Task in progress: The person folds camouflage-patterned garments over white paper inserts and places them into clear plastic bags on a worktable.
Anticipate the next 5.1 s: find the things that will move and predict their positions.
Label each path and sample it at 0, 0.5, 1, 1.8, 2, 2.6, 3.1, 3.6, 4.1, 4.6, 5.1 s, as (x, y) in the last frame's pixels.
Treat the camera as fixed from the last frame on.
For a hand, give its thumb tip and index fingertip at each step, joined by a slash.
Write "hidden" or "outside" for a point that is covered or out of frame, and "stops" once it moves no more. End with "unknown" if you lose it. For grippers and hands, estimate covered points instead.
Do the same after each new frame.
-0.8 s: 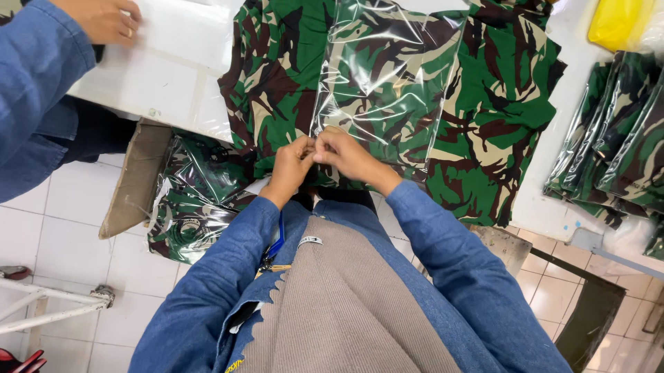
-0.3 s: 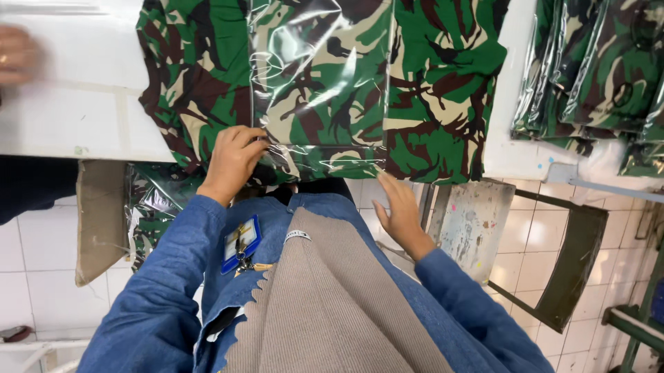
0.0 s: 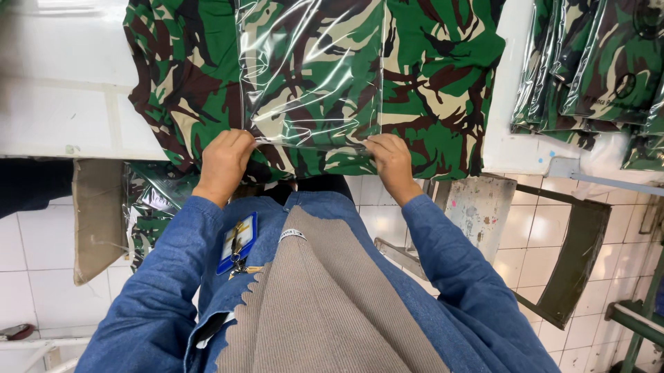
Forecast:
camouflage garment in clear plastic bag: (311, 60) (310, 63) (312, 58) (318, 44) (310, 44) (107, 190) (124, 193) (150, 211) stops
left hand: (256, 147)/(253, 149) (257, 154)/(252, 158) (258, 151)/(253, 155) (260, 121)/(256, 101) (292, 125)/(280, 93) (65, 306)/(68, 296) (169, 204)/(160, 193) (224, 188)/(219, 187) (275, 3)/outside outside outside
right hand: (369, 152)/(363, 148) (352, 150)/(347, 143) (396, 235)/(404, 237) (366, 121)/(369, 115) (328, 146)/(334, 106) (359, 138)/(362, 98) (352, 141)/(354, 105) (354, 140)/(358, 105) (366, 118)/(362, 87) outside outside

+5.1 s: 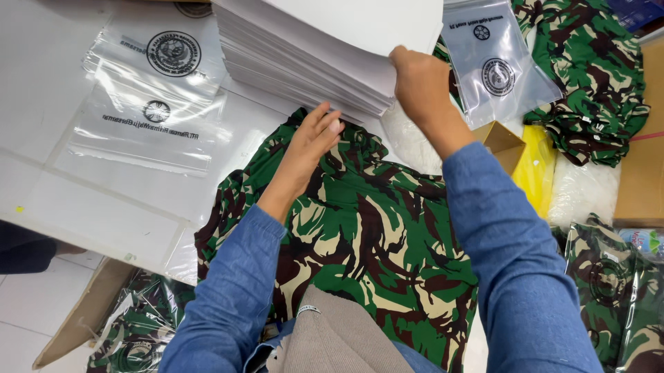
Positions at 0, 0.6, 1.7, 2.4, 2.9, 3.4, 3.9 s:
white paper insert sheet: (348, 15) (347, 319) (306, 235) (307, 236) (306, 233) (303, 235) (298, 232)
left hand: (336, 132)/(328, 111) (303, 290)/(320, 271) (223, 278)/(222, 271) (226, 272)/(224, 271) (226, 273)/(224, 271) (226, 269)/(229, 276) (239, 296)/(228, 293)
right hand: (405, 83)/(392, 82) (427, 304)/(427, 289) (381, 234)/(385, 229) (381, 235)/(384, 228) (382, 236)/(385, 227) (377, 238)/(392, 232) (233, 277)/(254, 227)

